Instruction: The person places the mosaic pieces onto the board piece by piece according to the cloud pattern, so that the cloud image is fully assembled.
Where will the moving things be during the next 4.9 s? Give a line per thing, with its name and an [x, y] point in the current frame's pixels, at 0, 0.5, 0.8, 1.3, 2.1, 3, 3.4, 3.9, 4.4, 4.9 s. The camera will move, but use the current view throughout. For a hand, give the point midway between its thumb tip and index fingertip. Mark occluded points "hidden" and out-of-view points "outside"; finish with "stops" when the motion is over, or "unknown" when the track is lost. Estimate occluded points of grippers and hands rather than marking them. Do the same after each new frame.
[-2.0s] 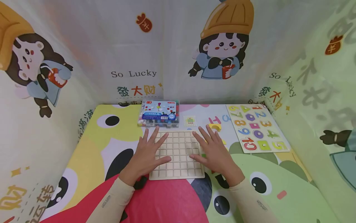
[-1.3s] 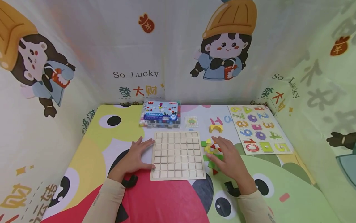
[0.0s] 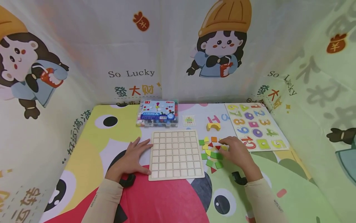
orange square mosaic tile: [214, 139] [214, 139] [214, 138] [197, 137] [177, 139] stops
right hand: [220, 147] [213, 144] [213, 142] [196, 139] [175, 141] [174, 140] [174, 142] [181, 141] [201, 141] [218, 138]

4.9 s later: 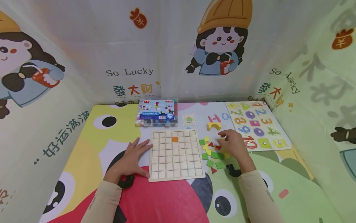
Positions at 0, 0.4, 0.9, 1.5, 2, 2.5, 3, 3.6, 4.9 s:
yellow quarter-circle mosaic tile: [222, 140] [223, 140] [222, 139] [221, 139] [208, 137] [188, 136] [181, 139] stops
right hand: [219, 138] [222, 140] [222, 141] [220, 141] [206, 140] [186, 141] [179, 142] [177, 141] [187, 144]

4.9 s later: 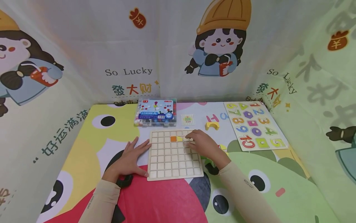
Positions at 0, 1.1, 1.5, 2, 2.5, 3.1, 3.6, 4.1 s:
yellow quarter-circle mosaic tile: [223, 147] [223, 147] [223, 146] [223, 146] [222, 146] [214, 143] [197, 144] [188, 143]
right hand: [186, 143] [223, 145] [223, 149] [222, 150] [223, 149] [213, 146] [194, 146] [185, 147]

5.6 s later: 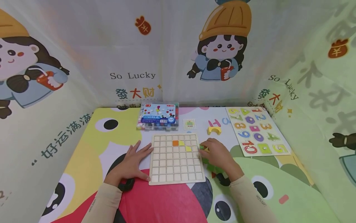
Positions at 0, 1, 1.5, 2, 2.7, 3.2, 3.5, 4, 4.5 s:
yellow quarter-circle mosaic tile: [227, 160] [227, 160] [227, 160] [227, 160] [227, 159] [224, 156] [212, 154] [196, 154] [190, 154]
right hand: [200, 151] [232, 157] [228, 163] [227, 164] [227, 162] [223, 159] [211, 158] [194, 157] [188, 158]

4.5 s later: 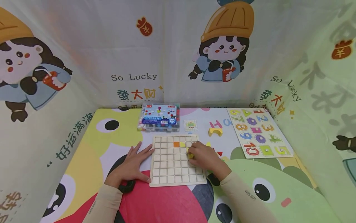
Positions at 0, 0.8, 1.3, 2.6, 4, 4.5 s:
yellow quarter-circle mosaic tile: [209, 144] [209, 144] [209, 144] hidden [208, 144] [201, 143]
right hand: [189, 159] [187, 159] [188, 159] [202, 152] [208, 146] [201, 145]

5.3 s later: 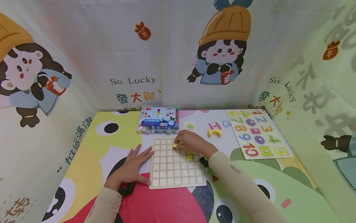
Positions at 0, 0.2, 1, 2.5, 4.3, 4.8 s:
right hand: [175, 148] [172, 149] [168, 150] [192, 145] [207, 154] [207, 155]

